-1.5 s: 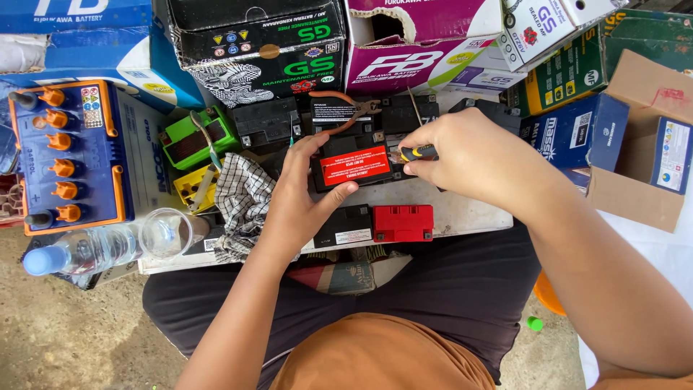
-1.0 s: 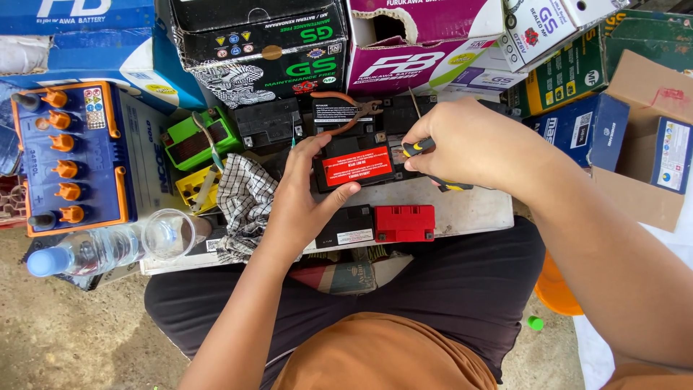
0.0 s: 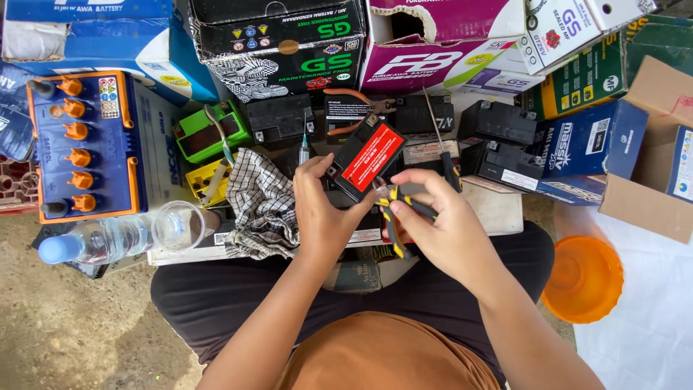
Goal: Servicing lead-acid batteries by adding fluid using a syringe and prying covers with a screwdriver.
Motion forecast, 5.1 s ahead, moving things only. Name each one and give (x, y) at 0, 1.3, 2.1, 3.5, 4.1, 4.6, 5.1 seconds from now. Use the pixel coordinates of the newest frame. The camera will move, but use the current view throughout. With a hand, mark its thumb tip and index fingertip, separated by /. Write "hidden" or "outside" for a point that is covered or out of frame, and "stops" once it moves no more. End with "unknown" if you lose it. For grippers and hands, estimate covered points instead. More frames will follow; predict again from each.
yellow and black pliers: (398, 208) (373, 208) (371, 209) (375, 210) (373, 207) (363, 209) (361, 208)
left hand: (376, 191)/(328, 157) (371, 193)/(334, 158) (368, 194)/(334, 158) (362, 207)/(333, 161) (361, 207)/(333, 162) (366, 195)/(333, 160) (367, 195)/(341, 163)
right hand: (396, 211)/(394, 183) (367, 194)/(356, 188) (364, 200)/(362, 199) (378, 206)/(372, 186) (371, 198)/(368, 191) (366, 190)/(366, 197) (371, 197)/(371, 203)

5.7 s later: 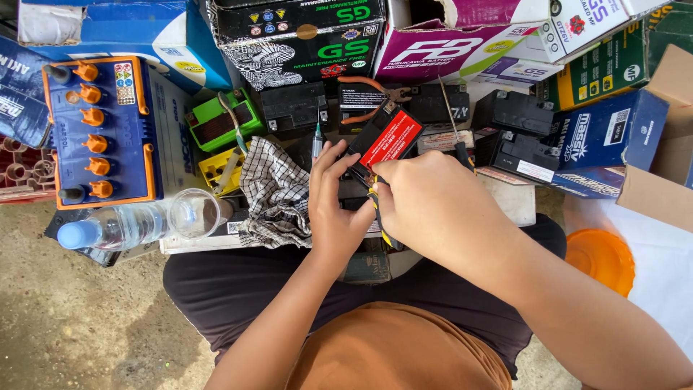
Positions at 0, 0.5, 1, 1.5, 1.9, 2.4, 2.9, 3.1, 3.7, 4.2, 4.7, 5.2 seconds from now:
small black battery: (383, 141) (375, 144) (373, 148) (368, 148) (368, 148) (368, 148) (368, 148) (368, 148) (369, 148) (368, 150) (371, 149) (375, 145)
black battery cover with red label: (390, 142) (384, 146) (381, 142) (365, 129) (343, 119) (285, 96) (277, 112) stops
yellow and black pliers: (375, 195) (482, 143) (436, 138) (430, 138) (427, 133) (427, 133) (433, 133) stops
screwdriver with black and orange handle: (457, 136) (457, 136) (457, 136) (457, 136) (457, 136) (457, 136) (457, 136) (457, 136) (486, 122) (512, 116) (565, 126) (509, 100)
left hand: (382, 183)/(360, 155) (380, 184)/(352, 157) (373, 177)/(347, 156) (346, 155)/(342, 164) (329, 151)/(328, 160) (272, 133)/(277, 136) (267, 136)/(264, 138) (279, 138)/(246, 139) (382, 186)/(334, 128) (362, 180)/(341, 103) (362, 177)/(338, 122) (363, 177)/(342, 121)
right hand: (388, 190)/(384, 189) (482, 145)/(484, 117) (435, 133)/(433, 117) (433, 135)/(436, 119) (429, 134)/(436, 122) (429, 139)/(436, 124) (442, 142)/(455, 121) (458, 147)/(464, 128) (460, 154)/(462, 136) (473, 155)/(482, 127) (562, 186)/(617, 153) (515, 154)/(548, 129)

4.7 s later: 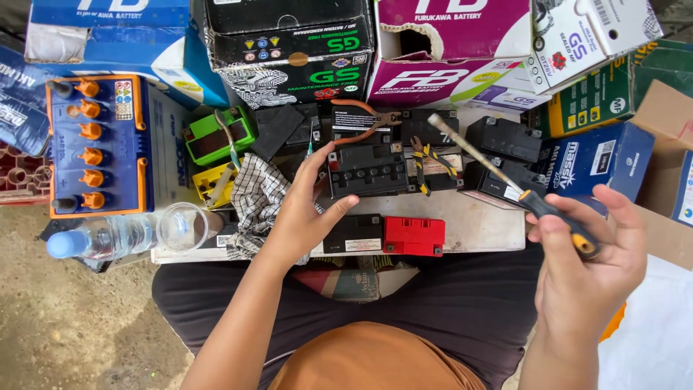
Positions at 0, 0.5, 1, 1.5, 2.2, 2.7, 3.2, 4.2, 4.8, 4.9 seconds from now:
screwdriver with black and orange handle: (518, 190) (408, 216) hidden (390, 205) (412, 210) (414, 221) (414, 216) (427, 225) (445, 230) (454, 229)
left hand: (353, 201)/(332, 147) (354, 201)/(335, 146) (353, 201)/(336, 145) (348, 199)/(325, 164) (337, 185)/(337, 170) (336, 184)/(337, 171) (337, 184)/(339, 170) (339, 181)/(339, 170) (335, 180)/(341, 171) (337, 179)/(341, 165)
right hand: (547, 221)/(600, 192) (497, 190)/(530, 168) (456, 187)/(485, 177) (477, 187)/(486, 183) (475, 189)/(475, 190) (479, 196)/(484, 193) (477, 192)/(480, 194) (475, 201)/(475, 205) (478, 210)/(476, 212) (486, 211)/(486, 213)

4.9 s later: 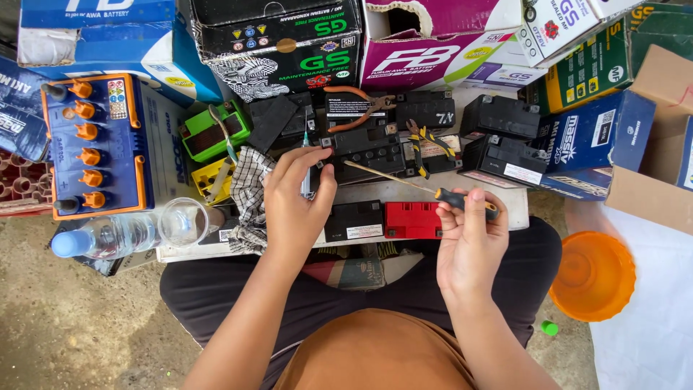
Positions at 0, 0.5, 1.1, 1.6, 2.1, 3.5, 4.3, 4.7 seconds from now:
screwdriver with black and orange handle: (427, 190) (435, 192) (438, 190) (438, 192) (438, 190) (437, 180) stops
left hand: (329, 165)/(332, 151) (329, 158)/(335, 156) (330, 157)/(332, 156) (330, 147)/(330, 146) (326, 146)/(327, 143) (355, 183)/(338, 147) (343, 183)/(343, 158) (342, 184)/(341, 161)
right hand: (482, 191)/(481, 193) (492, 194)/(493, 194) (497, 195)/(498, 194) (493, 198)/(498, 195) (492, 196)/(497, 193) (481, 183)/(497, 180) (482, 184)/(494, 185) (489, 176)/(494, 176)

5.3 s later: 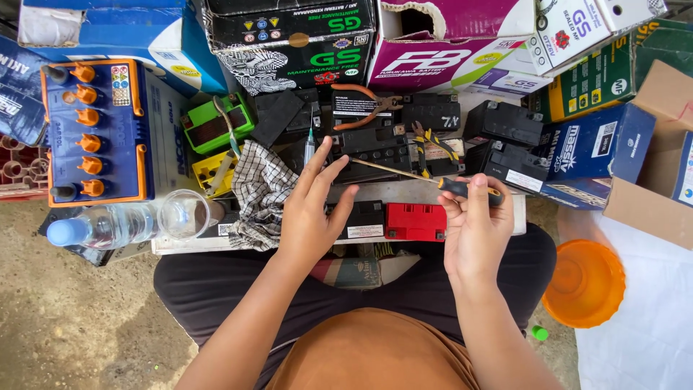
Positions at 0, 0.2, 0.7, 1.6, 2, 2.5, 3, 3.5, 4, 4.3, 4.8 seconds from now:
small black battery: (371, 154) (376, 152) (376, 152) (376, 152) (376, 152) (371, 155) (374, 157) (373, 155) (377, 153) (388, 157) (388, 157)
screwdriver with black and orange handle: (432, 181) (431, 183) (454, 187) (469, 185) (471, 183) (464, 183) (452, 195) (459, 181) (442, 183) (442, 186) (449, 184)
left hand: (353, 185)/(347, 159) (353, 180)/(350, 159) (372, 164)/(372, 156) (375, 141)/(392, 111) (377, 184)/(357, 119) (368, 182)/(338, 123) (371, 183)/(349, 142) (369, 181)/(366, 158) (370, 179)/(362, 154) (361, 166)/(362, 161) (340, 146)/(340, 125)
right hand: (484, 177)/(484, 180) (484, 180)/(480, 183) (513, 183)/(510, 186) (525, 188)/(524, 190) (531, 184)/(536, 181) (510, 182)/(522, 179) (487, 199)/(508, 198) (516, 176)/(521, 171) (496, 180)/(493, 182) (495, 182)/(492, 183) (505, 184)/(502, 184)

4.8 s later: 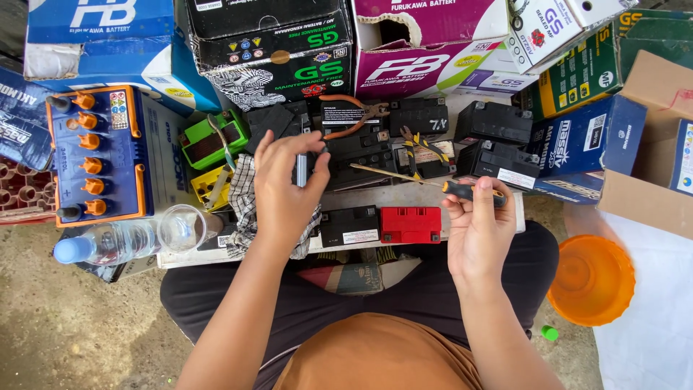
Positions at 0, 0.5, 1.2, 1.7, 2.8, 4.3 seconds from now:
screwdriver with black and orange handle: (435, 184) (440, 187) (441, 188) (447, 189) (451, 187) (455, 187)
left hand: (324, 154)/(321, 134) (312, 154)/(314, 121) (320, 154)/(320, 123) (366, 142)/(377, 108) (367, 144)/(377, 101) (372, 133)/(380, 97)
right hand: (490, 181)/(488, 181) (494, 183)/(493, 185) (497, 184)/(496, 184) (503, 186)/(503, 186) (507, 185)/(508, 186) (513, 185)/(512, 188)

